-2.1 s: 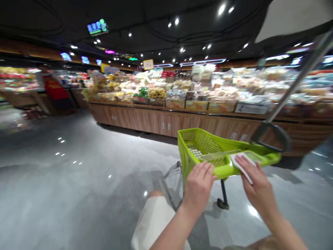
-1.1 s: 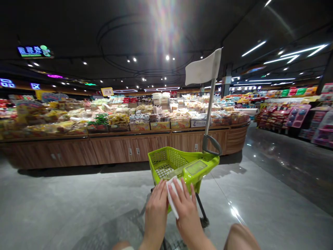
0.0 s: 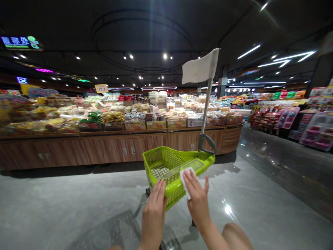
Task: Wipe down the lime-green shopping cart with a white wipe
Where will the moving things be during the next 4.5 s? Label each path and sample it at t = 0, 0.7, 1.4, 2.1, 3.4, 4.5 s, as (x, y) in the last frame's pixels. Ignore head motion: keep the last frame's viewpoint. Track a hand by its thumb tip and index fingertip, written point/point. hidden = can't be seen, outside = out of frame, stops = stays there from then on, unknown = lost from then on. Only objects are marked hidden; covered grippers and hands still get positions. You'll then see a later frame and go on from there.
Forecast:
white wipe: (186, 178) (181, 181) (186, 178) (181, 181) (183, 181) (169, 186)
right hand: (192, 197)/(181, 175) (191, 197)/(177, 179) (192, 197)/(182, 174) (190, 200)/(176, 182) (190, 197)/(178, 179) (182, 202)/(171, 182)

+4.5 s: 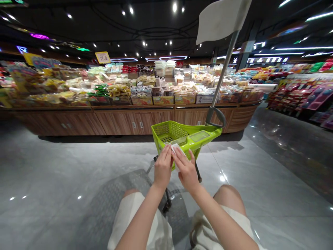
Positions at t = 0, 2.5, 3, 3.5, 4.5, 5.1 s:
white wipe: (175, 151) (191, 146) (190, 148) (201, 139) (196, 145) (181, 149)
right hand: (186, 164)/(177, 148) (198, 158)/(187, 145) (197, 158)/(187, 145) (207, 152)/(198, 135) (197, 158)/(191, 140) (185, 163)/(175, 149)

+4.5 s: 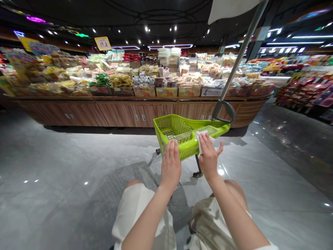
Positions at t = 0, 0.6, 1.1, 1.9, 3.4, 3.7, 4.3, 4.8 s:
white wipe: (202, 140) (186, 144) (196, 140) (199, 138) (188, 140) (209, 136) (186, 140) (201, 138)
left hand: (176, 156)/(177, 140) (176, 158)/(178, 141) (178, 163)/(182, 146) (179, 161)/(180, 145) (183, 158)/(183, 142) stops
right hand: (203, 154)/(197, 135) (190, 158)/(180, 143) (202, 155)/(192, 138) (201, 154)/(192, 137) (193, 156)/(187, 142) (209, 151)/(206, 135) (195, 156)/(187, 145) (206, 152)/(200, 137)

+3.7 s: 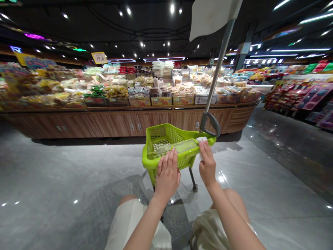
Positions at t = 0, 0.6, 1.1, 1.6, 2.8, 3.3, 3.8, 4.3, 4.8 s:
white wipe: (202, 144) (179, 149) (194, 146) (206, 146) (194, 147) (206, 144) (205, 147) (204, 144) (194, 145)
right hand: (203, 159)/(199, 143) (190, 165)/(180, 154) (201, 160)/(193, 146) (207, 158)/(202, 142) (200, 161)/(193, 149) (208, 158)/(204, 142) (206, 159)/(203, 144) (206, 158)/(202, 142) (197, 160)/(191, 144)

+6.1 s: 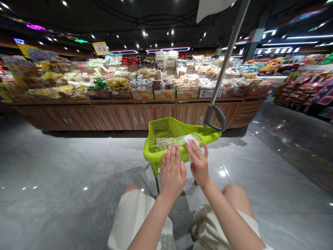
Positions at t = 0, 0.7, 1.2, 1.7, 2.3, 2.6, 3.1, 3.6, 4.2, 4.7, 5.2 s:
white wipe: (189, 141) (210, 137) (204, 138) (189, 141) (199, 141) (182, 145) (191, 142) (207, 139) (187, 144) (183, 145) (208, 135)
left hand: (180, 163)/(178, 145) (180, 163)/(178, 145) (180, 163)/(178, 145) (179, 163)/(178, 145) (178, 164)/(177, 146) (178, 164)/(177, 146) (179, 164)/(178, 146) (179, 164)/(178, 146) (180, 164)/(179, 146) (179, 164)/(179, 146) (171, 163)/(174, 147)
right hand: (196, 156)/(189, 142) (211, 152)/(206, 135) (204, 155)/(201, 138) (194, 158)/(187, 143) (204, 156)/(197, 141) (192, 161)/(182, 149) (199, 157)/(190, 145) (208, 154)/(204, 137) (194, 159)/(186, 146) (189, 162)/(180, 151) (216, 150)/(207, 134)

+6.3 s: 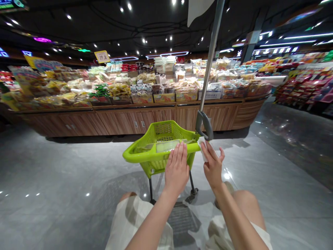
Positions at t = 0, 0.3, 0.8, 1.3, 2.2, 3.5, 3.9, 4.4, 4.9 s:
white wipe: (202, 144) (196, 144) (197, 144) (191, 146) (195, 145) (197, 146) (197, 146) (188, 147) (193, 145)
right hand: (204, 162)/(197, 145) (203, 162)/(193, 147) (202, 162)/(194, 146) (199, 163)/(188, 149) (198, 164)/(192, 147) (201, 164)/(192, 147) (201, 164)/(192, 147) (196, 164)/(186, 149) (197, 163)/(188, 148)

